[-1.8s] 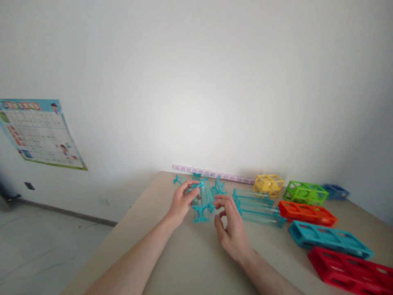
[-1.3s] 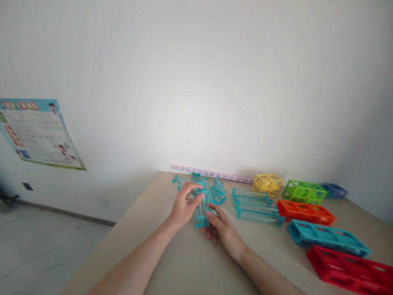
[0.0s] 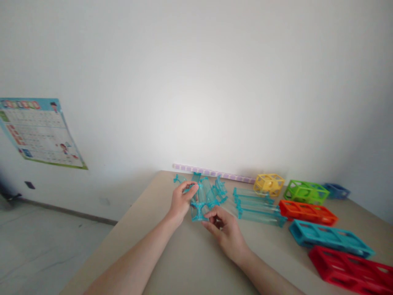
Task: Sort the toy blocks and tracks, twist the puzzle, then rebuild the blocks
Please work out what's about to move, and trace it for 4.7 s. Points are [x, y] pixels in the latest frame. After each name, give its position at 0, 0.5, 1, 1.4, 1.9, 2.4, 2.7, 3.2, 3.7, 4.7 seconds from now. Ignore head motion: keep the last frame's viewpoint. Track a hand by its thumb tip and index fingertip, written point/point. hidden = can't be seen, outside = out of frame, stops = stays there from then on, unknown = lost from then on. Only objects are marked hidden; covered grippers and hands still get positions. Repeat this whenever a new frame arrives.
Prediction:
teal curved tube track: [201, 202] [201, 203] [201, 202] [202, 201] [205, 211] [205, 210] [214, 198] [213, 207] stops
left hand: [198, 185]/[197, 185] [199, 186]/[199, 185] [198, 186]/[198, 186] [196, 185]/[195, 185] [203, 195]/[205, 190] [203, 195]/[205, 190] [210, 205]/[206, 190] [210, 208]/[209, 190] [210, 210]/[210, 192] [210, 211]/[208, 194]
right hand: [204, 222]/[206, 220] [205, 222]/[208, 226] [206, 220]/[210, 223] [206, 219]/[207, 213] [206, 214]/[209, 222] [206, 215]/[210, 224] [221, 211]/[224, 209] [218, 215]/[218, 212] [217, 217]/[218, 213] [217, 220]/[216, 216]

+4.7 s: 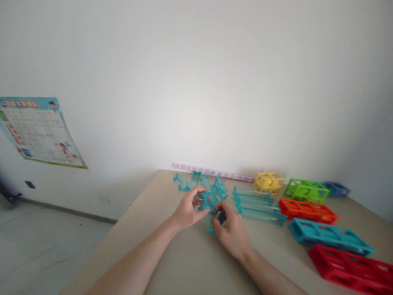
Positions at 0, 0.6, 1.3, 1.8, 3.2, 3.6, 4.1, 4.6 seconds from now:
teal curved tube track: [211, 208] [214, 208] [217, 214] [219, 216] [273, 241] stops
teal curved half-track: [206, 184] [206, 184] [206, 184] [206, 184] [206, 184] [210, 192] [213, 198] [212, 199]
left hand: [210, 210]/[207, 193] [212, 212]/[209, 193] [217, 227]/[215, 212] [210, 217]/[216, 215] [195, 204]/[205, 201] [191, 200]/[199, 193] [193, 201]/[198, 192] [189, 194]/[195, 186]
right hand: [216, 219]/[216, 215] [217, 214]/[219, 213] [229, 221]/[221, 209] [230, 222]/[217, 211] [219, 209]/[216, 193] [215, 211]/[211, 196] [209, 213]/[217, 215] [214, 213]/[213, 216]

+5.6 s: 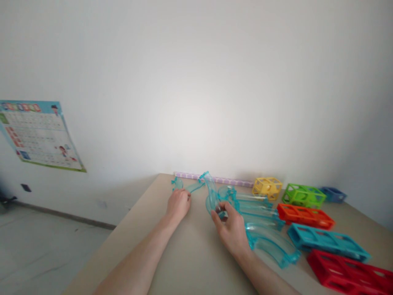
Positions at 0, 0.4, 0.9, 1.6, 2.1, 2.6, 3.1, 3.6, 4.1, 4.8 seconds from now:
teal curved half-track: [190, 188] [189, 185] [203, 198] [202, 206] [189, 201] [191, 222] [202, 217] [198, 217] [196, 215] [187, 225]
teal curved half-track: [211, 191] [218, 197] [213, 203] [210, 206] [210, 203] [203, 230] [215, 217] [217, 221] [216, 216] [214, 230]
left hand: [189, 198]/[192, 197] [187, 193]/[189, 193] [208, 212]/[211, 206] [206, 200]/[203, 217] [191, 185]/[189, 205] [205, 205]/[202, 212] [208, 203]/[206, 215] [206, 199]/[206, 218] [205, 199]/[208, 210] [200, 200]/[207, 194]
right hand: [214, 210]/[216, 210] [223, 205]/[222, 202] [218, 211]/[220, 213] [211, 218]/[212, 217] [218, 219]/[218, 209] [221, 223]/[205, 213] [224, 226]/[210, 201] [216, 219]/[210, 202] [219, 224]/[213, 196] [214, 216]/[212, 201]

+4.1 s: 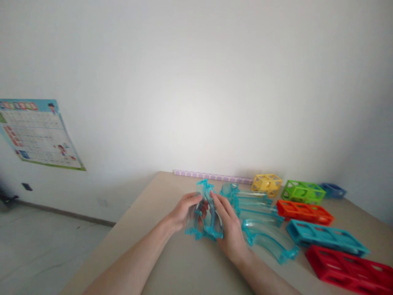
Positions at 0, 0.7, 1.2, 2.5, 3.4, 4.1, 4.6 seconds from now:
teal curved half-track: [195, 212] [186, 222] [179, 228] [182, 222] [183, 215] [186, 224] [187, 226]
teal curved half-track: [214, 213] [212, 227] [205, 244] [219, 229] [208, 224] [204, 224] [203, 226]
left hand: [203, 197]/[206, 207] [199, 197]/[206, 191] [200, 202]/[213, 203] [204, 197]/[208, 203] [193, 184]/[198, 186] [203, 191]/[206, 192] [204, 193]/[207, 192]
right hand: [218, 221]/[211, 193] [212, 213]/[210, 198] [212, 209]/[207, 212] [211, 216]/[214, 216] [205, 215]/[204, 218] [203, 215]/[199, 214] [201, 216]/[197, 216]

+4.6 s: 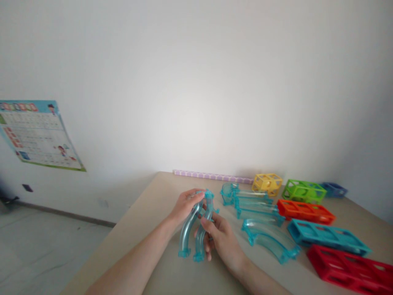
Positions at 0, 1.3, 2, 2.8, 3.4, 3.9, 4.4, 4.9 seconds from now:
teal curved half-track: [188, 226] [188, 206] [190, 207] [200, 200] [214, 189] [210, 196] [214, 195] [217, 194]
teal curved half-track: [204, 226] [194, 208] [197, 209] [202, 201] [216, 190] [211, 197] [216, 196] [218, 195]
teal curved half-track: [207, 205] [207, 205] [207, 205] [219, 193] [184, 197] [181, 197] [175, 196] [175, 196]
teal curved half-track: [229, 194] [229, 194] [229, 194] [229, 194] [196, 181] [193, 184] stops
left hand: [204, 193]/[208, 192] [189, 182]/[187, 189] [187, 180]/[193, 185] [229, 217]/[232, 204] [185, 205]/[191, 193] [181, 203]/[189, 191] [206, 217]/[216, 202] [203, 221]/[217, 202]
right hand: [202, 216]/[198, 216] [202, 224]/[203, 232] [205, 229]/[206, 237] [209, 233]/[205, 232] [218, 209]/[215, 213] [217, 207]/[214, 208] [220, 210]/[217, 212] [218, 209]/[214, 203]

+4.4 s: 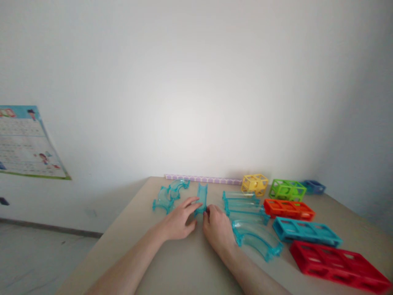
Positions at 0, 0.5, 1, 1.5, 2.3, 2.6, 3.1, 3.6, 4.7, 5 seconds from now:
teal curved half-track: [164, 202] [164, 202] [164, 202] [169, 206] [165, 214] [159, 220] [156, 211] [156, 211] [186, 228] [186, 236]
teal curved half-track: [179, 188] [179, 188] [179, 188] [179, 188] [179, 188] [179, 188] [170, 190] [170, 190] [177, 197] [179, 199]
left hand: [194, 221]/[205, 205] [192, 225]/[206, 205] [186, 225]/[206, 207] [159, 194]/[166, 186] [167, 198]/[165, 188] [164, 195]/[162, 190] [163, 191]/[165, 186] [165, 191]/[166, 187] [182, 195]/[174, 188] [186, 198]/[181, 188]
right hand: [208, 212]/[206, 215] [206, 212]/[203, 206] [204, 215]/[201, 205] [210, 214]/[204, 213] [199, 216]/[192, 210] [192, 227]/[183, 221] [191, 228]/[183, 221] [190, 229]/[183, 214] [190, 232]/[185, 211] [193, 229]/[186, 219]

